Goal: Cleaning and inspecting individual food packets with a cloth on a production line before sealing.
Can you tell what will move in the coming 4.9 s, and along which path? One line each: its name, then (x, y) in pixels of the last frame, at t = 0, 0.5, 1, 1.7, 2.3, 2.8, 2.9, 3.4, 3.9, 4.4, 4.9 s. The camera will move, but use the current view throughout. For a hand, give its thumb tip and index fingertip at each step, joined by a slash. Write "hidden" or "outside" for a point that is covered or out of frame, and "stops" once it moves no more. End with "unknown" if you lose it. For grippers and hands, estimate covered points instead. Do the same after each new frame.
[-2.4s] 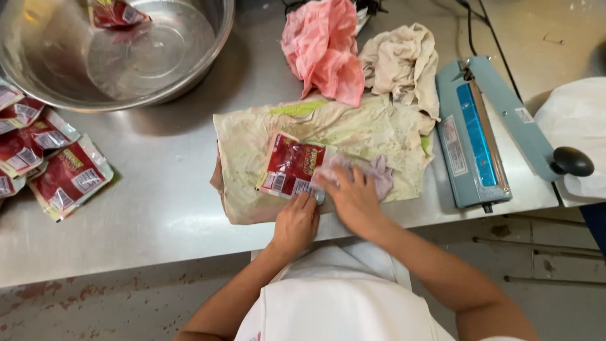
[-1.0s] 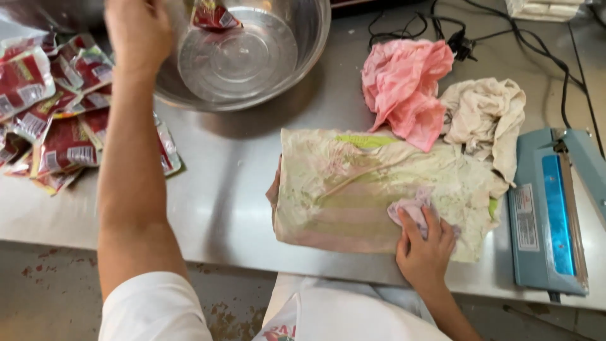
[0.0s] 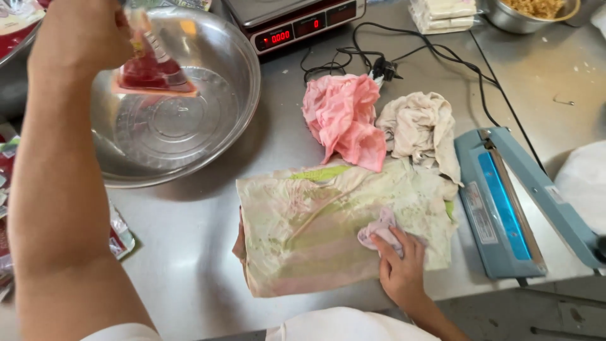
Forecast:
red chicken food packet: (151, 59) (361, 208) (374, 242) (375, 240) (373, 244) (372, 244) (372, 244) (365, 249) (357, 254) (364, 258) (371, 261)
lilac wiping cloth: (383, 234) (457, 239) (457, 239) (457, 239) (457, 239) (454, 248) (470, 263) (346, 277) (381, 270) (349, 264) (406, 263)
left hand: (101, 39)/(99, 38) (342, 206)/(344, 202) (372, 276)/(373, 271) (350, 246)/(350, 243) (336, 238)/(336, 236) (341, 235)/(338, 231) (342, 234)/(339, 232) (349, 250)/(341, 246) (356, 255)/(353, 262) (365, 264)/(348, 248) (358, 257)/(354, 257)
right hand: (388, 251)/(373, 239) (405, 223)/(408, 208) (391, 246)/(387, 248) (411, 246)/(410, 246) (409, 245)/(411, 245) (464, 234)/(467, 211) (475, 254)/(483, 225) (356, 265)/(344, 244) (392, 270)/(392, 244) (363, 287)/(343, 236) (419, 274)/(415, 250)

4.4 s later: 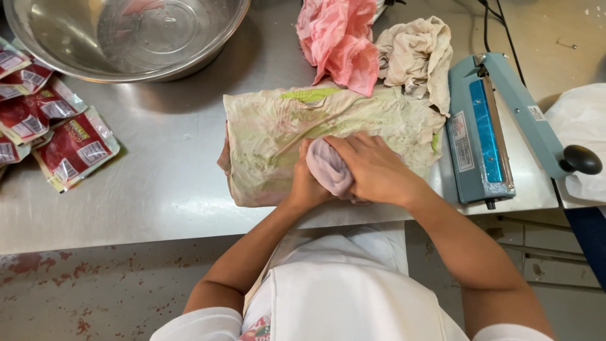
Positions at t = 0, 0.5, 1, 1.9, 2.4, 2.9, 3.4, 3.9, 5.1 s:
red chicken food packet: (346, 171) (353, 175) (360, 174) (469, 187) (464, 127) (464, 126) (469, 125) (462, 123) (461, 129)
lilac wiping cloth: (330, 167) (385, 176) (395, 124) (385, 122) stops
blue heat sealer lever with black knob: (527, 115) (527, 115) (527, 115) (527, 115) (527, 115) (527, 115) (527, 115) (506, 120) (505, 122)
left hand: (346, 171)/(332, 156) (340, 164)/(336, 165) (334, 162)/(333, 161) (450, 181)/(446, 177) (473, 121)/(433, 123) (482, 125)/(434, 124) (481, 125)/(438, 123) (480, 123)/(436, 121) (456, 129)/(443, 119)
right hand: (342, 192)/(327, 142) (397, 187)/(396, 165) (382, 164)/(397, 114) (510, 181)/(502, 192) (496, 129)/(501, 130) (486, 121)/(491, 125) (558, 119)/(545, 133) (525, 163)/(533, 151) (534, 166)/(538, 156)

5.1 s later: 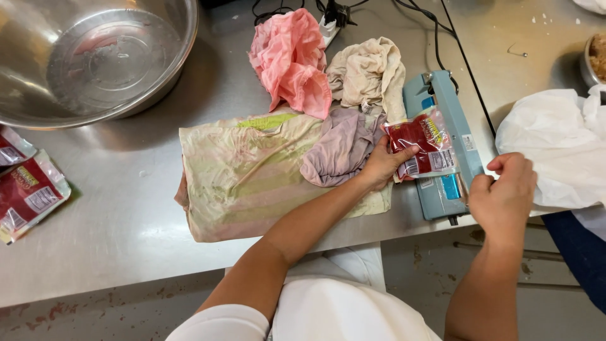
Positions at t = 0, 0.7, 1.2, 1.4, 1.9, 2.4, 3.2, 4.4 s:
red chicken food packet: (422, 146) (420, 146) (422, 146) (422, 145) (345, 161) (282, 186) (270, 179) (281, 186)
lilac wiping cloth: (342, 146) (342, 146) (342, 146) (342, 146) (338, 146) (334, 146) (290, 188) (322, 185)
blue heat sealer lever with black knob: (460, 139) (460, 139) (462, 139) (461, 139) (467, 123) (473, 128) stops
left hand: (416, 147)/(405, 136) (412, 140)/(404, 135) (412, 141)/(405, 135) (414, 140)/(405, 134) (330, 157)/(339, 132) (245, 197)/(236, 199) (243, 205)/(236, 207) (241, 203)/(237, 204)
right hand: (492, 181)/(495, 171) (488, 185)/(492, 176) (489, 185)/(492, 177) (491, 183)/(493, 173) (491, 158)/(491, 140) (344, 138)/(340, 124) (262, 231)/(258, 219) (315, 211)/(301, 197)

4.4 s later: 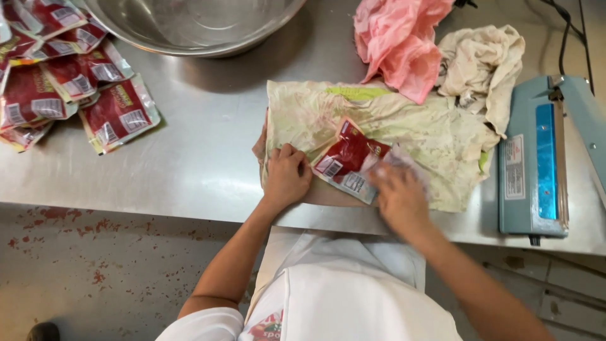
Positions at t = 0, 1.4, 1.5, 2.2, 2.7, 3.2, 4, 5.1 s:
red chicken food packet: (351, 161) (351, 157) (351, 157) (348, 155) (350, 155) (351, 159) (352, 157) outside
lilac wiping cloth: (396, 170) (415, 180) (429, 177) (429, 181) (428, 185) (415, 193) (414, 187) (413, 156)
left hand: (308, 168)/(303, 168) (379, 202)/(372, 188) (373, 204)/(364, 188) (362, 182)/(359, 178) (363, 189)/(357, 189) (353, 206)/(353, 200) (357, 204)/(356, 205) outside
right hand: (380, 194)/(369, 177) (394, 200)/(383, 187) (417, 194)/(408, 174) (403, 191)/(405, 175) (402, 196)/(404, 173) (382, 210)/(369, 197) (390, 196)/(375, 179) (404, 180)/(405, 155)

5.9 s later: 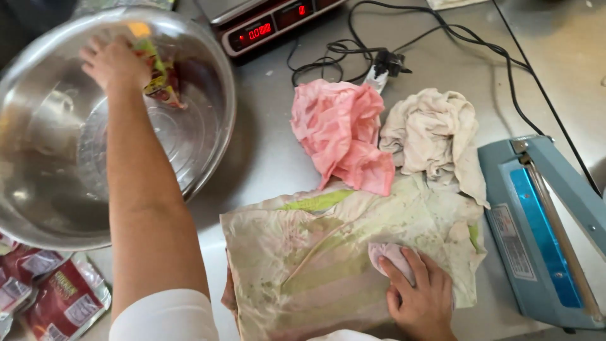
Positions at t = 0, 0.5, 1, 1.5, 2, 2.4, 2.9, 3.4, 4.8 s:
red chicken food packet: (159, 76) (162, 63) (360, 297) (371, 293) (385, 288) (375, 319) (375, 316) (374, 317) (372, 299)
lilac wiping cloth: (395, 262) (425, 266) (472, 301) stops
left hand: (137, 64)/(125, 48) (126, 50)/(122, 40) (365, 274)/(371, 272) (375, 334)/(359, 305) (345, 315)/(345, 314) (354, 323)/(352, 323) (353, 323)/(351, 321) (351, 322)/(349, 320) (348, 317)/(346, 317)
right hand: (398, 284)/(383, 262) (425, 276)/(414, 257) (393, 308)/(393, 288) (398, 277)/(400, 274) (427, 274)/(429, 277) (402, 300)/(396, 293) (392, 309)/(393, 310) (411, 328)/(387, 321) (399, 299)/(398, 286)

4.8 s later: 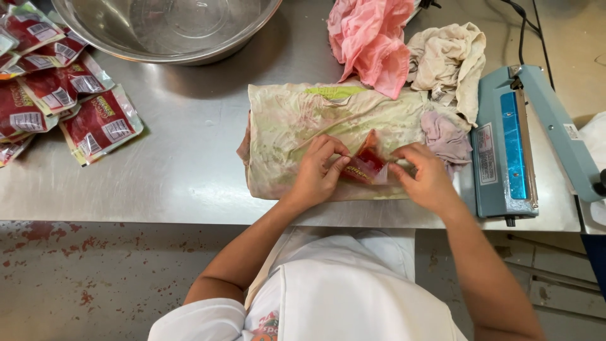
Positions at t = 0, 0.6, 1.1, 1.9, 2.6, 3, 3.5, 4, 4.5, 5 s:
red chicken food packet: (367, 162) (364, 165) (363, 157) (366, 178) (368, 162) (360, 165) (434, 192) (498, 158) (492, 138) (484, 137)
lilac wiping cloth: (445, 138) (445, 138) (450, 152) (346, 164) (417, 173) (417, 165) (415, 140) stops
blue heat sealer lever with black knob: (562, 132) (562, 132) (562, 132) (562, 132) (562, 132) (562, 132) (562, 132) (562, 132) (562, 132) (535, 132)
left hand: (349, 156)/(347, 157) (330, 144)/(328, 144) (332, 138)/(331, 133) (333, 150)/(332, 156) (333, 148)/(331, 151) (335, 149)/(335, 152) (399, 184)/(429, 184) (494, 154)/(473, 147) (476, 141)/(465, 130) (473, 138)/(462, 130)
right hand: (389, 167)/(391, 157) (397, 162)/(396, 165) (467, 155)/(473, 135) (346, 169)/(350, 152) (420, 176)/(426, 166) (371, 156)/(372, 156) (477, 188)/(478, 193) (536, 159)/(543, 160) outside (555, 181)/(561, 164)

